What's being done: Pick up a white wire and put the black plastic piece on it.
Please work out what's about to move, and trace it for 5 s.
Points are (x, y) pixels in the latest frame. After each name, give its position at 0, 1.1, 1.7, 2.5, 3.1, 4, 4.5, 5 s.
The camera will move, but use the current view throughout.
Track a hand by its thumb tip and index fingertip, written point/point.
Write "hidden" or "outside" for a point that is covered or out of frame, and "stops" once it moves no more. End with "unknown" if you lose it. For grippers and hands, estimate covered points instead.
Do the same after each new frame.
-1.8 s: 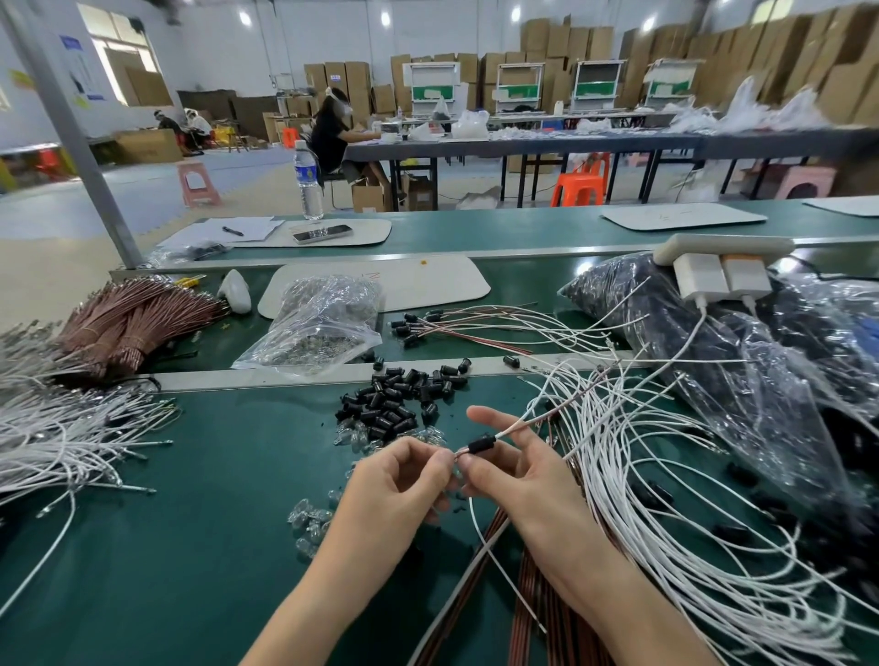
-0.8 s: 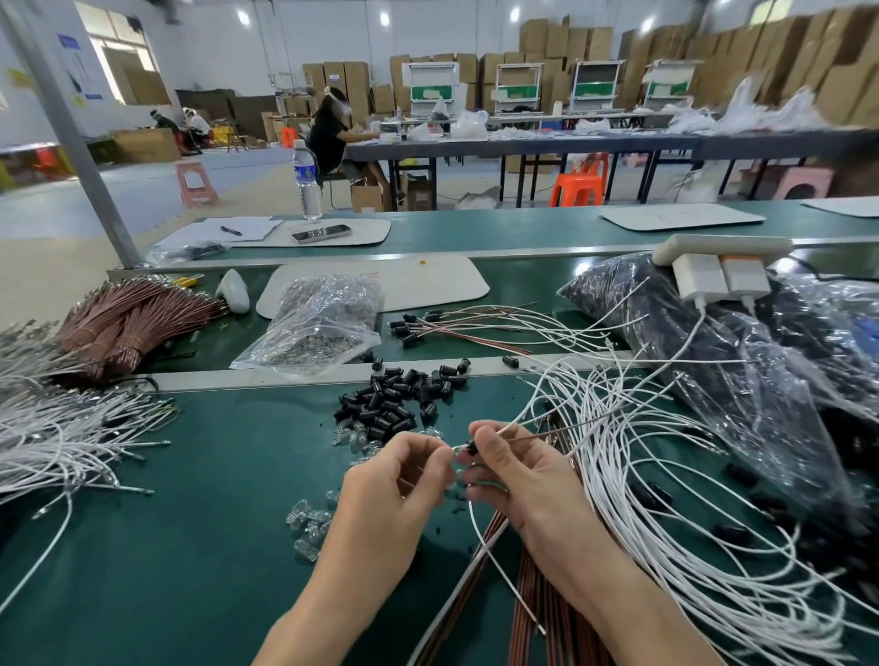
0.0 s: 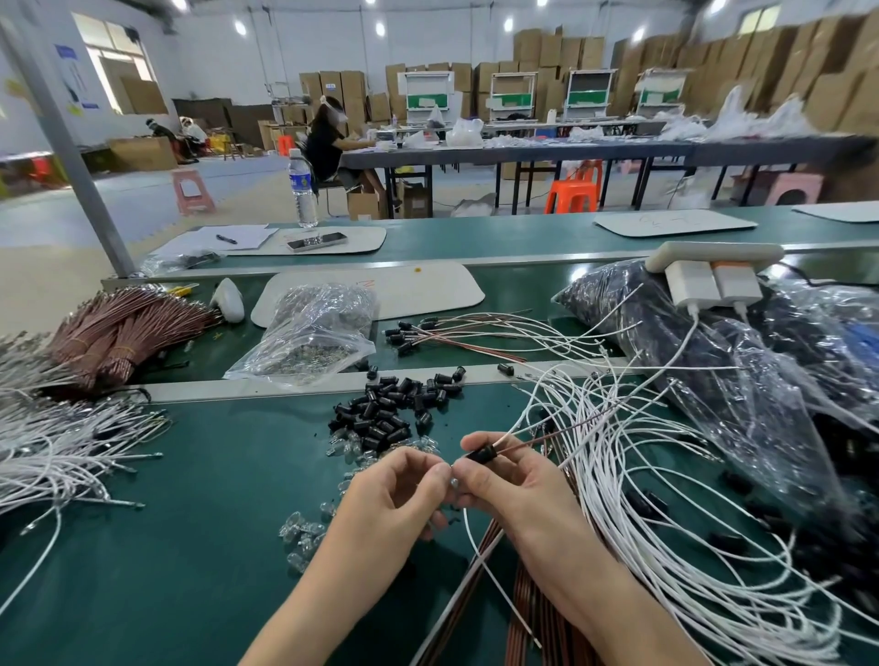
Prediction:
black plastic socket with white and brown wires: (482, 453) (493, 450) (492, 445) (492, 445) (488, 451) (483, 459) (481, 461) (472, 468)
small clear plastic insert: hidden hidden (389, 452) (449, 460) (451, 467) (447, 474) (446, 476) (437, 482)
left hand: (441, 472)/(447, 481) (398, 501)/(396, 461) (397, 458)/(393, 454) (447, 474)/(448, 461) (445, 486)/(449, 469) (431, 492)/(442, 473) (434, 488)/(450, 467) (439, 487)/(438, 479)
right hand: (455, 468)/(456, 446) (460, 459)/(465, 440) (465, 460)/(467, 440) (469, 459)/(470, 432) (464, 463)/(470, 436) (461, 475)/(464, 449) (457, 474)/(461, 454) (445, 482)/(448, 462)

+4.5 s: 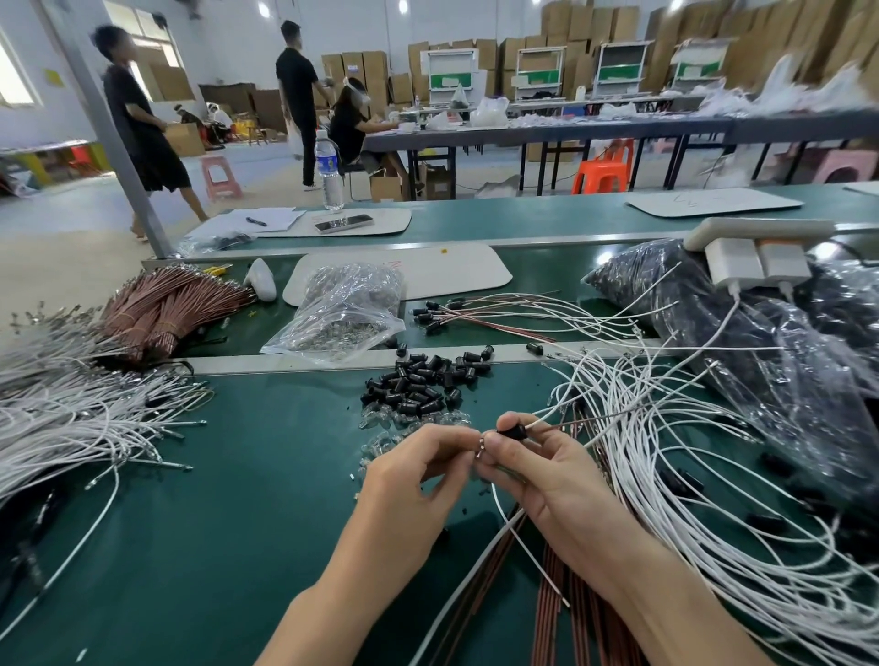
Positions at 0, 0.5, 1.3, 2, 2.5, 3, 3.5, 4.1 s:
black plastic socket with white and brown wires: (514, 433) (505, 438) (508, 437) (488, 423) (472, 438) (447, 440) stops
small clear plastic insert: (479, 446) (471, 451) (475, 447) (462, 428) hidden hidden hidden hidden
left hand: (467, 458)/(483, 437) (473, 456)/(471, 449) (482, 451)/(475, 444) (462, 440)/(462, 433) (463, 450)/(468, 434) (475, 447)/(465, 435) (464, 432)/(467, 430) (443, 432)/(452, 449)
right hand: (490, 443)/(494, 426) (479, 450)/(481, 432) (483, 451)/(482, 434) (500, 425)/(481, 416) (486, 436)/(470, 429) (476, 426)/(468, 427) (483, 418)/(472, 426) (464, 435)/(467, 441)

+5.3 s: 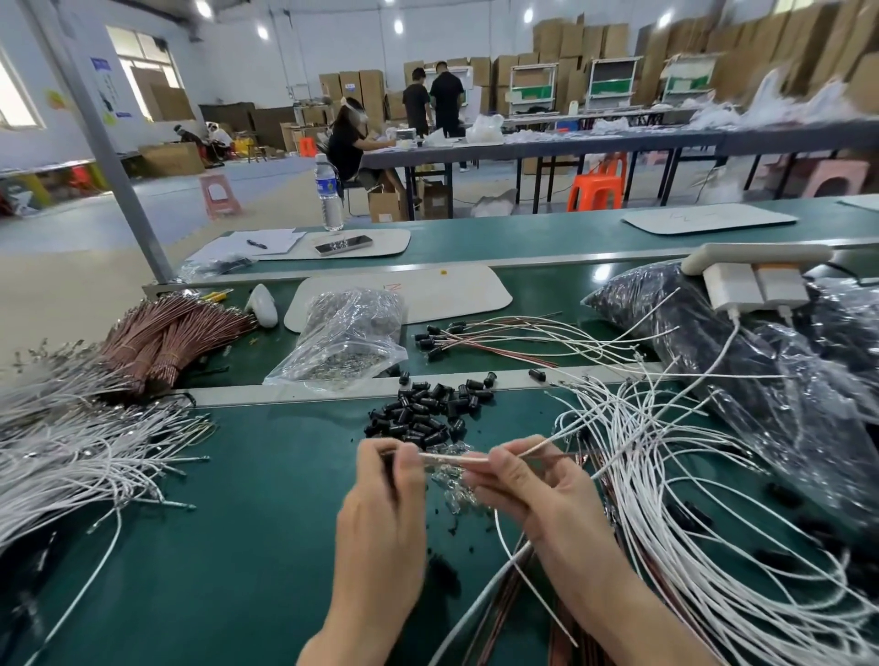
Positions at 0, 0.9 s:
black plastic socket with white and brown wires: (396, 459) (395, 305)
left hand: (415, 452)/(424, 468) (381, 299)/(396, 306)
right hand: (493, 458)/(484, 456) (571, 254)/(572, 285)

